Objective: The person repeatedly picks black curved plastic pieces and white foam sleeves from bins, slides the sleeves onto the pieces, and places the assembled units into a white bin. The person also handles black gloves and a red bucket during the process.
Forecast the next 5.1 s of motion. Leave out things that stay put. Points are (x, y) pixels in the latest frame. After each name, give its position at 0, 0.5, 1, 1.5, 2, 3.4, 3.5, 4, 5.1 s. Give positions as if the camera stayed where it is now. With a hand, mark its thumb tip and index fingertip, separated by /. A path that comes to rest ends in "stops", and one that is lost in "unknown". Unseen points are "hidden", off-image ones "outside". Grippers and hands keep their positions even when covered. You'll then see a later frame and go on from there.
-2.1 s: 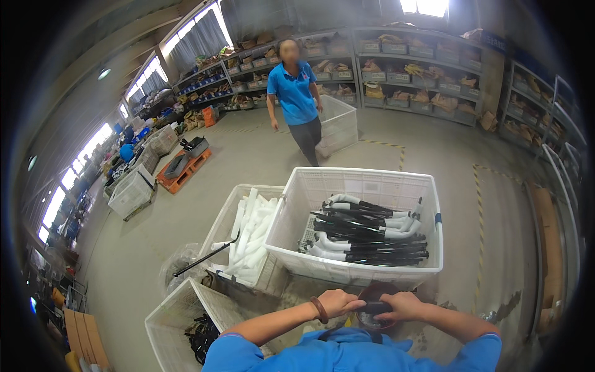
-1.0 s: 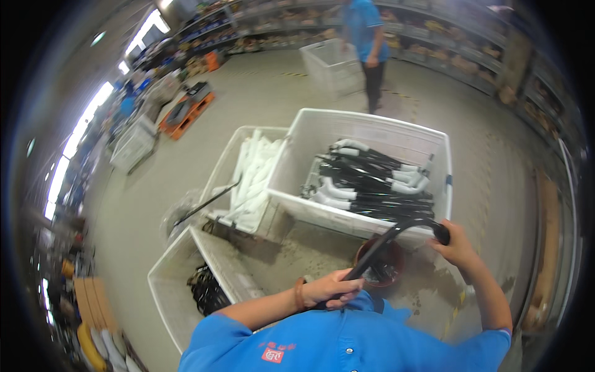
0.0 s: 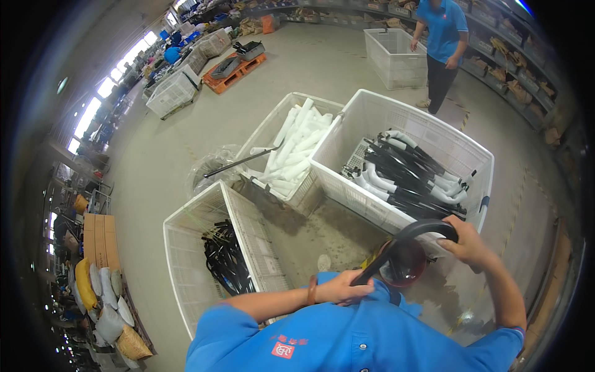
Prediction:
black curved handle tube: (390, 249) (409, 239) (416, 289) (389, 279) (354, 272) (246, 214) (240, 209) (216, 178) (258, 209)
white foam sleeve: hidden hidden hidden hidden hidden (271, 182) (273, 182) (287, 132) (344, 168)
left hand: (374, 291)/(372, 289) (388, 293)/(382, 290) (397, 320)/(393, 315) (390, 299)/(387, 297) (358, 282)/(356, 282) (269, 241)/(268, 243) (263, 232)/(262, 235) (230, 189)/(229, 192) (267, 222)/(264, 225)
right hand: (444, 244)/(446, 229) (448, 226)/(452, 211) (434, 294)/(433, 284) (405, 280)/(406, 267) (360, 259)/(359, 255) (280, 183)/(282, 178) (283, 183)/(285, 179) (286, 139)/(287, 135) (357, 171)/(353, 159)

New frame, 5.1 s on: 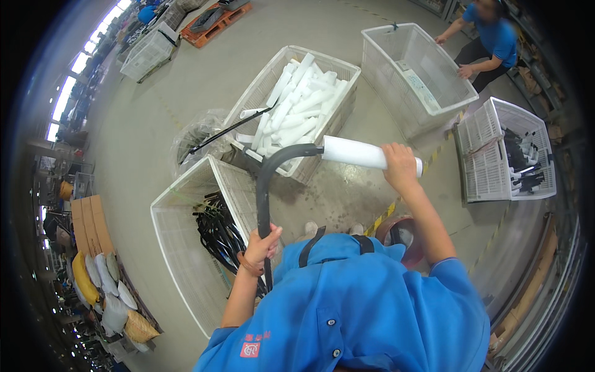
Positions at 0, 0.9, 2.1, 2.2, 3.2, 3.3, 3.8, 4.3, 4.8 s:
black curved handle tube: (263, 205) (305, 211) (268, 239) (269, 229) (386, 160) (385, 158) (396, 181) stops
white foam sleeve: (367, 155) (340, 153) (357, 183) (359, 177) (422, 205) (414, 193) (431, 196) stops
white plastic bin with paper liner: (416, 79) (416, 79) (416, 79) (416, 79) (416, 79) (416, 79) (445, 123) (427, 152) (414, 166)
left hand: (280, 229)/(276, 233) (300, 232)/(296, 235) (319, 219)/(311, 215) (331, 207)/(323, 203) (331, 198)/(329, 198) (329, 198)/(326, 198) (347, 195)/(343, 196) (339, 200)/(338, 200) (333, 206)/(331, 207)
right hand: (386, 163)/(383, 149) (345, 169)/(332, 147) (317, 196)/(320, 193) (329, 186)/(331, 183) (429, 178)/(429, 175) (427, 177)/(428, 173) (395, 196)/(398, 189) (424, 232)/(423, 228) (424, 221)/(424, 218)

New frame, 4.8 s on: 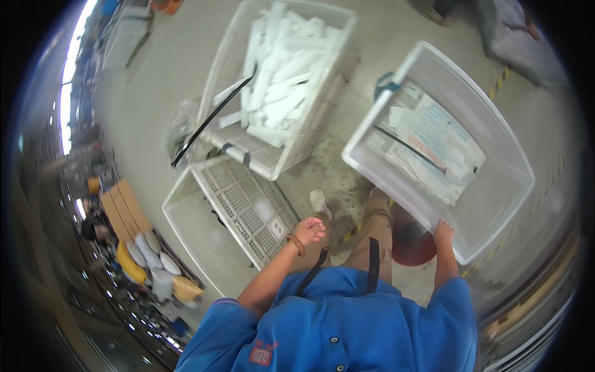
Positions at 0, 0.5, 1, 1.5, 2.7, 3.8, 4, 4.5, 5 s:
black curved handle tube: (212, 117) (212, 117) (213, 121) (263, 146) (310, 241) (377, 230) (385, 226) (402, 282) (406, 300)
black foam grip sleeve: hidden hidden hidden hidden (412, 241) (412, 247) (420, 274) (425, 343) (428, 359)
left hand: (320, 225)/(321, 222) (258, 246)/(260, 243) (282, 288)/(285, 288) (239, 252)/(243, 250) (257, 237)/(259, 233) (376, 243)/(376, 235) (391, 253)/(387, 242) (395, 341)/(400, 331) (397, 350)/(405, 341)
right hand: (438, 227)/(439, 220) (306, 191)/(306, 187) (189, 138)/(193, 145) (239, 171)/(244, 177) (381, 252)/(384, 242) (404, 257)/(412, 246) (410, 277)/(422, 269) (420, 336)/(433, 337) (425, 348)/(435, 352)

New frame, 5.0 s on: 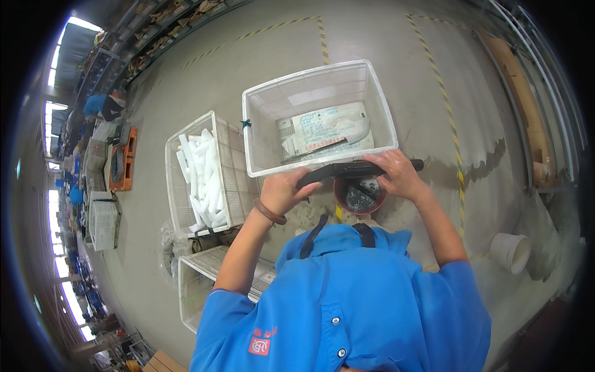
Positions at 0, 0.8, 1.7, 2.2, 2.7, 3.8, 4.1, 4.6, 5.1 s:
black curved handle tube: (314, 177) (316, 194) (302, 206) (265, 226) (292, 235) (196, 253) (199, 274) (209, 279) (168, 264)
black foam grip sleeve: (374, 168) (369, 167) (325, 129) (262, 184) (297, 203) (174, 219) (177, 257) (195, 266) (146, 245)
white foam sleeve: hidden hidden hidden hidden hidden hidden hidden (226, 221) (190, 189)
left hand: (316, 185)/(308, 172) (334, 214)/(312, 165) (320, 230)/(314, 227) (279, 242)/(283, 240) (306, 258)/(303, 253) (192, 252)/(201, 254) (200, 277)/(208, 276) (206, 283)/(214, 277) (169, 273)/(177, 268)
right hand: (378, 178)/(366, 156) (333, 194)/(322, 181) (335, 145)/(336, 131) (270, 171)/(259, 165) (303, 184)/(295, 179) (196, 247)/(194, 247) (197, 227)/(191, 226) (233, 216)/(231, 212) (198, 186)/(183, 187)

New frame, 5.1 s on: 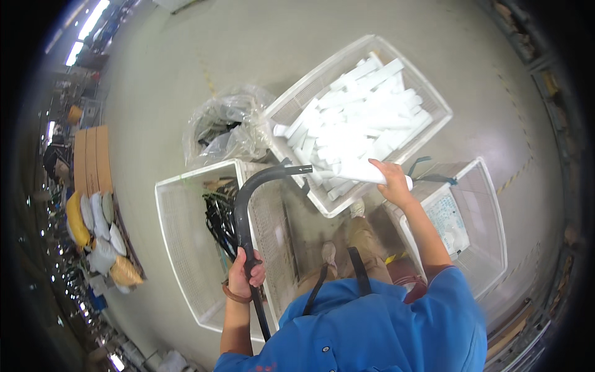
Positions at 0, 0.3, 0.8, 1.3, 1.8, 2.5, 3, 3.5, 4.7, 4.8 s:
black curved handle tube: (244, 228) (266, 267) (293, 310) (366, 324) (365, 350) (356, 350) (351, 357) (338, 332) (428, 245) (425, 240)
black foam grip sleeve: (246, 190) (273, 231) (312, 292) (384, 321) (377, 349) (360, 355) hidden hidden hidden hidden
white foam sleeve: (372, 174) (369, 239) (403, 312) (418, 334) (436, 334) (408, 366) (389, 370) (444, 329) (452, 275) (449, 278)
left hand: (236, 249)/(257, 259) (257, 286)/(275, 294) (286, 335)/(297, 333) (365, 345)/(358, 341) outside/(367, 365) (360, 370)/(358, 364) (366, 371)/(365, 363) (377, 329)/(374, 325) (313, 301)/(307, 295) (315, 298)/(309, 293)
right hand: (381, 184)/(371, 161) (383, 237)/(381, 214) (406, 302)/(412, 281) (416, 298)/(419, 290) (453, 316)/(460, 302) (442, 339)/(449, 333) (438, 332)/(435, 333) (387, 320)/(389, 318) (441, 265)/(444, 256) (424, 263)/(424, 256)

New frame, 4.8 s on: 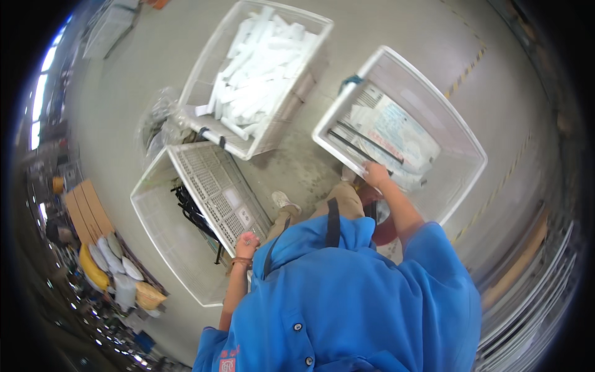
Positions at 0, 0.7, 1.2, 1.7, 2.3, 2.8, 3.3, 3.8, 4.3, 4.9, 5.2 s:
bundle of black curved tubes: hidden hidden (206, 223) (223, 214) (220, 215) (218, 218) (197, 239) (162, 256) (129, 233) (197, 138) (219, 133)
left hand: (257, 237)/(254, 235) (250, 266)/(251, 266) (229, 229)/(232, 229) (233, 208)/(243, 204) (226, 205)/(227, 195) (227, 215)/(227, 204) (212, 242)/(208, 229) (172, 254)/(171, 240) (140, 237)/(144, 220) (207, 152)/(218, 146) (220, 137)/(228, 136)
right hand: (366, 174)/(365, 166) (257, 164)/(259, 162) (201, 203)/(201, 204) (212, 204)/(209, 201) (217, 204)/(216, 197) (216, 207)/(220, 199) (198, 229)/(205, 227) (164, 236)/(172, 239) (150, 231)/(146, 221) (224, 174)/(224, 152) (231, 151)/(234, 143)

